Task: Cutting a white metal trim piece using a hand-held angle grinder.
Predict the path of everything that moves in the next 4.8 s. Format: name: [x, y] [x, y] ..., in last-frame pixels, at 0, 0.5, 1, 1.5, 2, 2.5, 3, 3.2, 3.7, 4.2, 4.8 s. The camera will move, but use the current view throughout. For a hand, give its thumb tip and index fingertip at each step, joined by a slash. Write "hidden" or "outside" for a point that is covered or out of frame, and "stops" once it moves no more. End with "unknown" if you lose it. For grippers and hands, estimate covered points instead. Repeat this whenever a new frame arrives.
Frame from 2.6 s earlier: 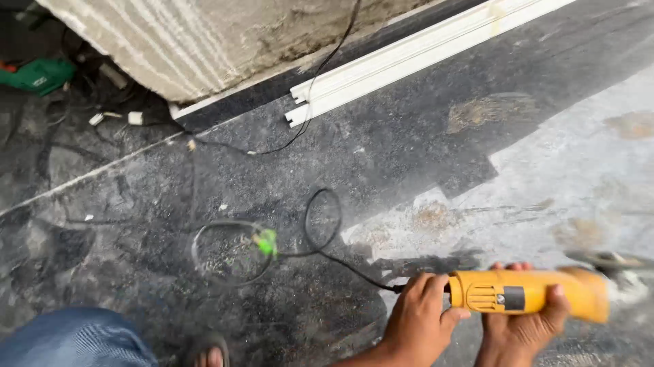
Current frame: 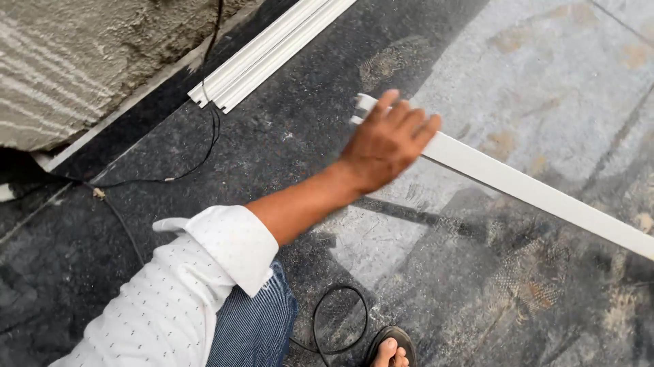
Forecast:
white metal trim piece: [516, 183] [488, 270] [424, 233] [412, 236] [487, 250] [467, 233] [468, 249] [471, 261] [479, 281] [466, 272] [461, 269]
piece of beige masking tape: hidden [566, 317] [459, 250] [400, 230] [469, 236] [464, 183] [489, 192] [498, 197] hidden hidden hidden
left hand: [416, 131]/[428, 115] [323, 166]/[336, 163] [400, 242]/[419, 211] [354, 215]/[368, 206] [409, 208]/[445, 200] [462, 197]/[479, 198] [451, 319]/[480, 328] [453, 366]/outside outside outside/[483, 366] outside/[479, 366]

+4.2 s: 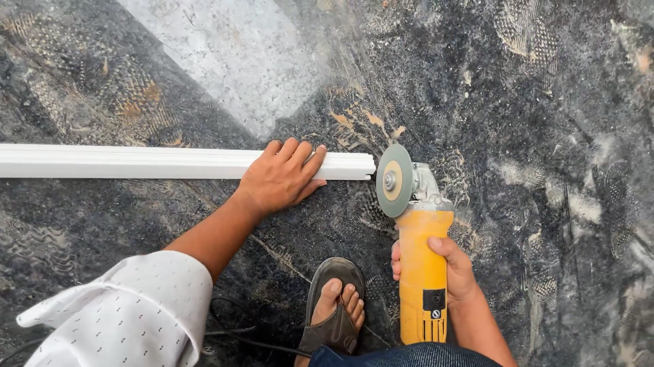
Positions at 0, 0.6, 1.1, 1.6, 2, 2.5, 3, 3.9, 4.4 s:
yellow angle grinder: [420, 247] [416, 250] [414, 248] [412, 244] [410, 243] [415, 236] [411, 238] [412, 243] [432, 260]
white metal trim piece: [184, 163] [181, 163] [180, 162] [181, 162] [180, 161] [173, 163] [173, 159] [179, 134] [163, 116]
left hand: [322, 182]/[321, 147] [324, 184]/[322, 149] [323, 182]/[319, 148] [323, 181]/[318, 147] [323, 180]/[317, 146] [322, 185]/[314, 158] [325, 189]/[307, 162] [311, 159]/[314, 137] [324, 146]/[325, 98]
right hand: [433, 239]/[401, 231] [429, 240]/[396, 231] [426, 235]/[394, 227] [421, 228]/[393, 226] [419, 225]/[391, 229] [424, 221]/[395, 224] [421, 221]/[394, 221] [420, 229]/[395, 225] [441, 258]/[415, 238]

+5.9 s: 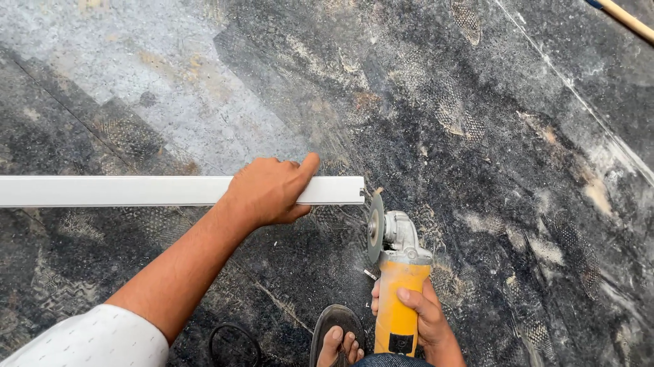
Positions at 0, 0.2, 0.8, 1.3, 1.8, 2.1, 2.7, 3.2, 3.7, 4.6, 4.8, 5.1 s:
yellow angle grinder: [400, 282] [400, 280] [395, 273] [392, 270] [387, 276] [383, 270] [380, 269] [379, 267] [378, 260] [383, 267] stops
white metal trim piece: [182, 191] [181, 191] [182, 199] [187, 198] [190, 197] [184, 196] [172, 199] [171, 196] [170, 203] [172, 191] [176, 196] [176, 161]
left hand: [307, 207]/[302, 171] [306, 205]/[307, 176] [306, 214]/[320, 188] [306, 199]/[316, 181] [304, 193]/[306, 184] [302, 193]/[304, 186] [296, 198]/[302, 189] [294, 196]/[301, 187] [298, 201]/[302, 191] [304, 197]/[311, 185] [303, 198]/[311, 190] [309, 173]/[313, 150]
right hand: [403, 288]/[385, 272] [403, 288]/[384, 270] [397, 278]/[381, 264] [394, 273]/[382, 263] [387, 277]/[373, 275] [386, 270]/[370, 268] [383, 266]/[366, 268] [382, 264]/[365, 264] [383, 253]/[365, 256] [383, 261]/[366, 261] [384, 257]/[367, 255] [384, 265]/[366, 264]

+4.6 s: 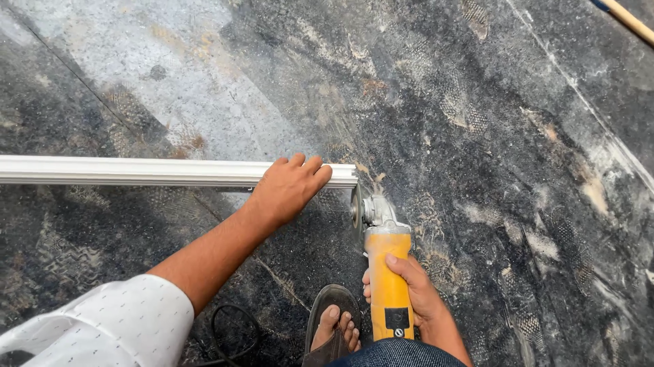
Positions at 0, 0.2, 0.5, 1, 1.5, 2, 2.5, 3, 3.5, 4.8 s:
yellow angle grinder: [388, 260] [388, 254] [387, 260] [392, 250] [392, 251] [391, 256] [394, 246] [384, 238] [382, 247] [374, 236]
white metal trim piece: [179, 172] [183, 178] [186, 141] [185, 155] [186, 151] [187, 146] [174, 144] [171, 146] [167, 139] [145, 124]
left hand: [311, 186]/[319, 174] [311, 187]/[318, 179] [319, 160]/[324, 137] [315, 171]/[318, 154] [315, 166]/[320, 153] [310, 163]/[318, 134] [303, 161]/[318, 138] [304, 164]/[318, 143] [308, 158]/[318, 136] [313, 147]/[313, 144]
right hand: [389, 253]/[370, 254] [390, 249]/[372, 248] [389, 257]/[371, 257] [396, 247]/[379, 242] [394, 247]/[376, 245] [392, 252]/[375, 254] [398, 245]/[381, 239] [389, 231]/[372, 229] [386, 239]/[370, 239] [379, 224]/[360, 229]

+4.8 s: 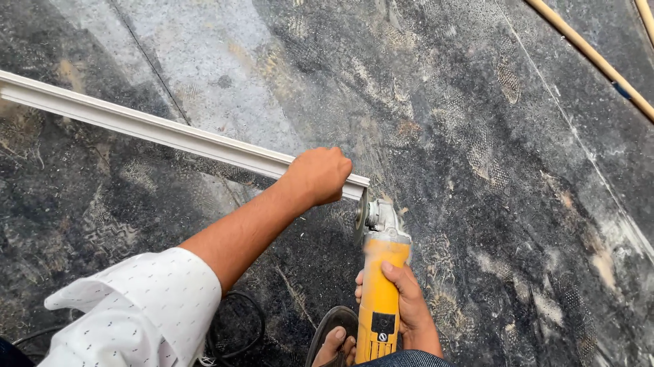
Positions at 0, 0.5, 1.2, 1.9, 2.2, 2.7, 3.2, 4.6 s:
yellow angle grinder: [382, 273] [391, 274] [389, 270] [394, 275] [388, 275] [388, 275] [406, 277] [418, 242]
white metal trim piece: [184, 138] [199, 144] [191, 145] [212, 137] [206, 134] [205, 133] [179, 132] [85, 189]
left hand: [334, 180]/[334, 176] [336, 178]/[338, 170] [338, 178]/[336, 174] [350, 178]/[332, 166] [359, 177]/[333, 170] [360, 173]/[336, 169] [331, 169]/[316, 162] [379, 301]/[394, 257]
right hand: [389, 262]/[368, 264] [396, 271]/[375, 266] [391, 265]/[373, 254] [398, 269]/[375, 268] [392, 269]/[372, 262] [391, 269]/[371, 260] [422, 267]/[392, 254] [441, 240]/[412, 222]

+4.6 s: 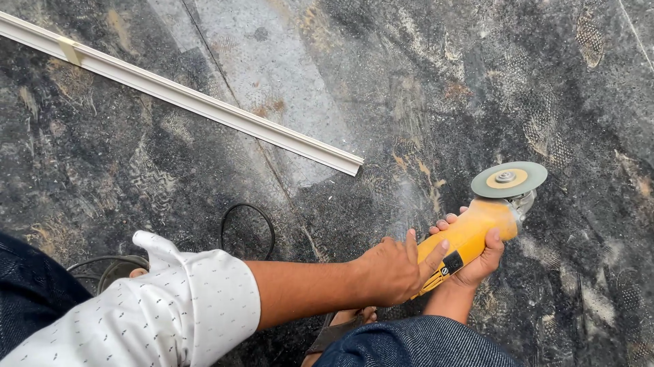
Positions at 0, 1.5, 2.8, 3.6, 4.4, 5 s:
yellow angle grinder: [472, 229] [43, 162] [56, 218] stops
white metal trim piece: [169, 92] [169, 92] [236, 178] [277, 195] [274, 214] [267, 291]
piece of beige masking tape: [69, 51] [69, 51] [291, 162] [405, 158] [394, 259] [325, 199]
left hand: [421, 283]/[443, 241] [105, 181]/[62, 188] [284, 145]/[299, 120] [282, 137]/[279, 107] [272, 155]/[274, 164] [247, 145]/[252, 156]
right hand: [498, 232]/[467, 209] [420, 222]/[427, 216] [316, 197]/[294, 149] [385, 204]/[399, 163] [401, 257]/[408, 230] [364, 311]/[353, 303]

